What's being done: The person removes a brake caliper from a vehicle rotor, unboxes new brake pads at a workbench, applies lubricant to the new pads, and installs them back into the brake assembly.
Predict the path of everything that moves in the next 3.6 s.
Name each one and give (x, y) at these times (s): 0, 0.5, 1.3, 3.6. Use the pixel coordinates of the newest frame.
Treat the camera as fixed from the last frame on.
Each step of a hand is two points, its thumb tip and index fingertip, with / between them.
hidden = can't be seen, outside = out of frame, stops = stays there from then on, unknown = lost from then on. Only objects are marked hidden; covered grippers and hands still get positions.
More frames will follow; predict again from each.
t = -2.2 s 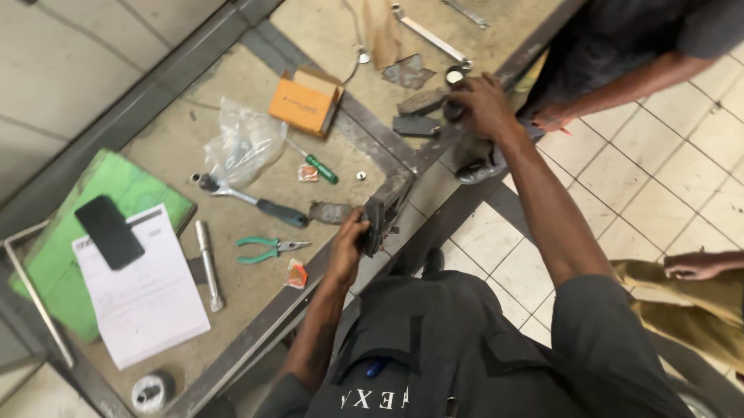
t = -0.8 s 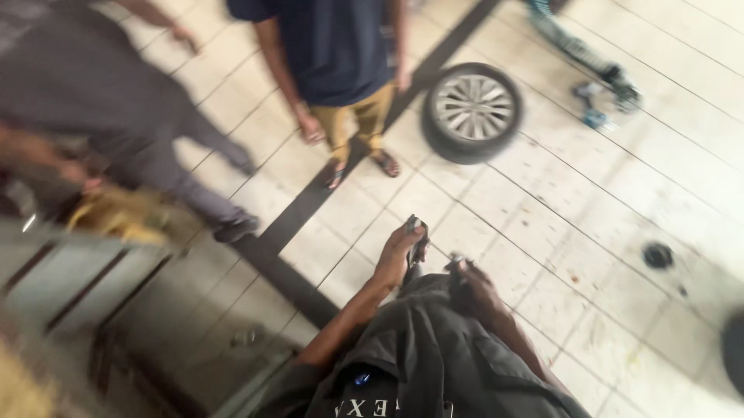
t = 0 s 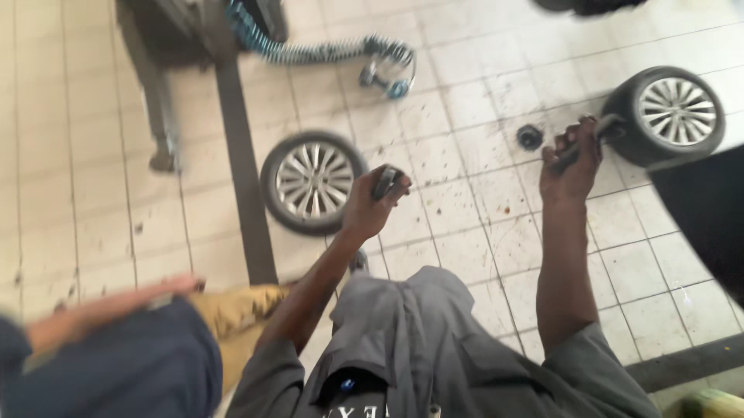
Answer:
dark brake pad: (386, 182) outside outside outside
dark brake pad: (578, 146) (673, 46) hidden hidden
left hand: (409, 177)/(406, 183) outside outside outside
right hand: (588, 122)/(590, 115) (670, 35)/(696, 26) outside outside

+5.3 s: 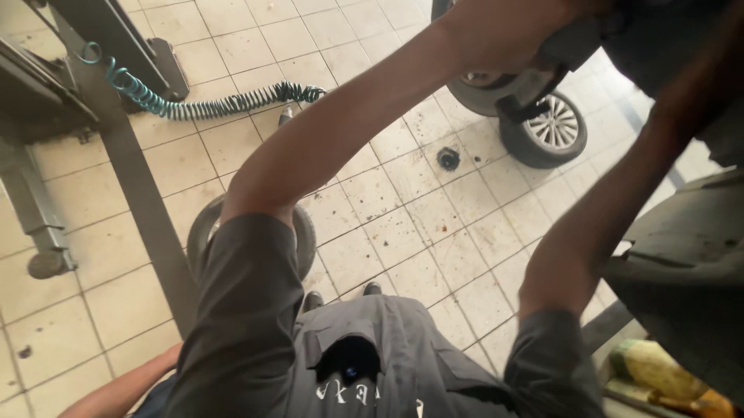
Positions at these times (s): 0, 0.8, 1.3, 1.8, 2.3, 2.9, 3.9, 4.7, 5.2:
dark brake pad: (570, 44) (500, 93) (515, 72) (515, 72) (519, 74) (521, 77) (534, 80) stops
left hand: (559, 58)/(608, 1) (500, 112)/(495, 76) (520, 87)/(505, 61) (519, 87)/(505, 62) (519, 89)/(512, 55) (508, 109)/(588, 27) (493, 101)/(603, 27) (506, 87)/(603, 19) (506, 89)/(602, 28)
right hand: (663, 72)/(681, 58) (675, 4)/outside (678, 1)/outside (676, 5)/outside (682, 7)/outside (662, 4)/(653, 7) (482, 92)/(560, 51) (485, 86)/(549, 50) (487, 82)/(544, 53)

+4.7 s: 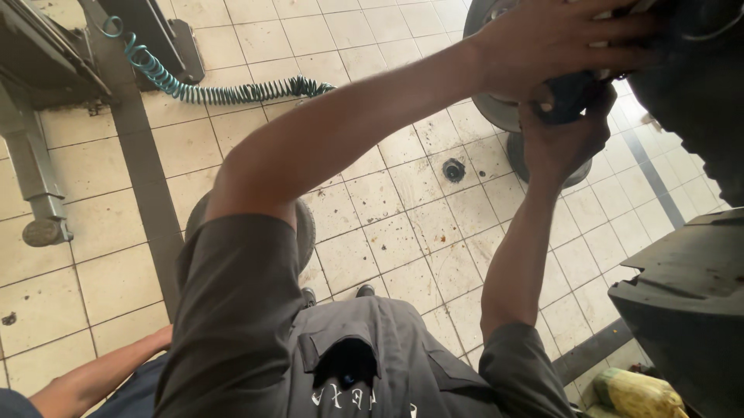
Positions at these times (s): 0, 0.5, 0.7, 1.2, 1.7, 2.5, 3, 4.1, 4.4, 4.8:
grey metal brake caliper: hidden hidden hidden hidden hidden hidden hidden (725, 18) outside outside
left hand: (541, 105)/(651, 49) (539, 107)/(647, 58) (538, 92)/(657, 49) (545, 86)/(650, 51) (543, 96)/(653, 51) (571, 65)/(646, 45) (567, 113)/(646, 69) (548, 84)/(647, 78) (545, 67)/(656, 39) (574, 67)/(650, 43)
right hand: (521, 101)/(591, 73) (524, 97)/(585, 75) (526, 96)/(584, 80) (518, 90)/(591, 67) (523, 98)/(595, 70) (521, 87)/(604, 60) (530, 89)/(597, 67) (703, 73)/outside (532, 109)/(636, 87) (530, 95)/(632, 70)

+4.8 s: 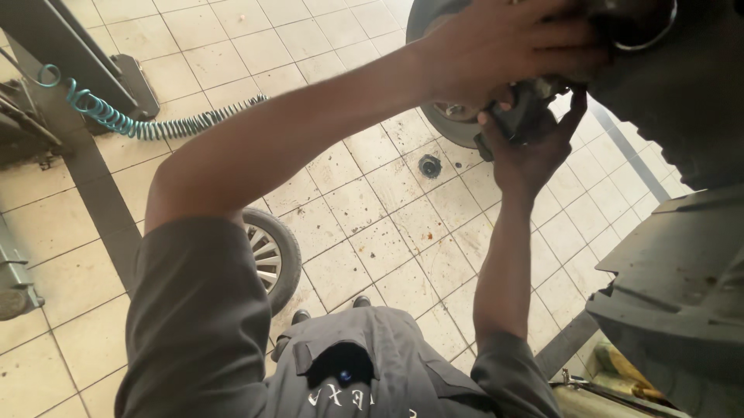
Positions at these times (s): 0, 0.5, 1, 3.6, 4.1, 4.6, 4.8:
grey metal brake caliper: (634, 12) (634, 16) (608, 113) (580, 129) (573, 128) (569, 131) (587, 130)
left hand: (519, 86)/(588, 60) (495, 104)/(588, 56) (510, 119)/(606, 24) unknown
right hand: (481, 115)/(577, 82) (662, 28)/(668, 8) (702, 132)/(697, 79) (641, 115)/(622, 107) (616, 117)/(611, 99) (615, 109)/(617, 94) (622, 107)/(627, 94)

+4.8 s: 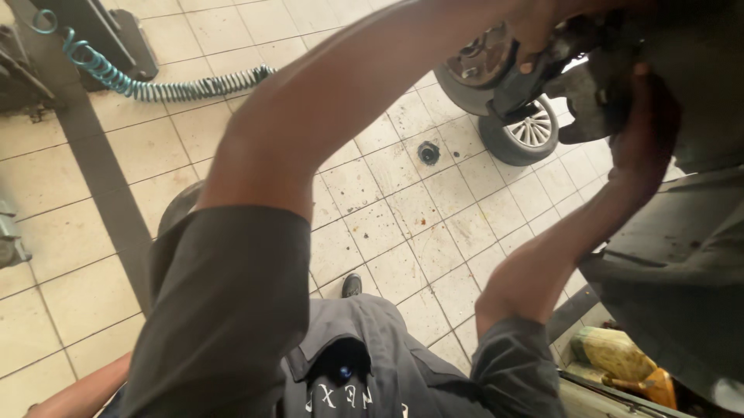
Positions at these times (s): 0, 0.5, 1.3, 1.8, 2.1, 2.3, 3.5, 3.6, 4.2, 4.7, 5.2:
grey metal brake caliper: (594, 99) (573, 103) (576, 98) (574, 99) (571, 90) (571, 98) (529, 90) (529, 90) (531, 88) (527, 88) (523, 78)
left hand: (513, 81)/outside (516, 74)/outside (514, 75)/outside (516, 79)/outside (514, 71)/outside (512, 71)/(618, 13) (488, 123)/(513, 119) (482, 119)/(510, 115) (475, 110)/(508, 103) (476, 109)/(501, 94) (473, 129)/(495, 112)
right hand: (628, 81)/(633, 70) (621, 89)/(609, 72) (623, 78)/(622, 62) (620, 89)/(625, 63) (618, 67)/(616, 49) (609, 72)/(616, 52) (541, 127)/(542, 110) (535, 127)/(540, 113) (540, 124)/(548, 112) (532, 119)/(540, 113) (624, 116)/(632, 95)

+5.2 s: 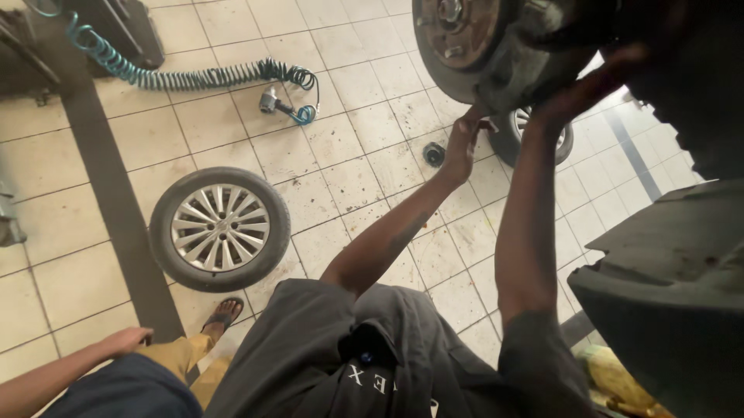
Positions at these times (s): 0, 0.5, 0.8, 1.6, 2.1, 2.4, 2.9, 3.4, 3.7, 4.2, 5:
left hand: (464, 122)/(491, 106) (517, 133)/(516, 116) (518, 116)/(513, 108) (530, 117)/(522, 112) (513, 121)/(512, 115) (489, 129)/(487, 132) (553, 294)/(548, 291) (484, 267)/(481, 254) (430, 356)/(430, 344) (492, 365)/(487, 355) outside/(534, 399)
right hand: (638, 114)/(649, 90) (590, 86)/(598, 72) (499, 93)/(511, 72) (525, 94)/(503, 72) (509, 132)/(516, 122) (439, 251)/(444, 244) outside outside outside outside outside

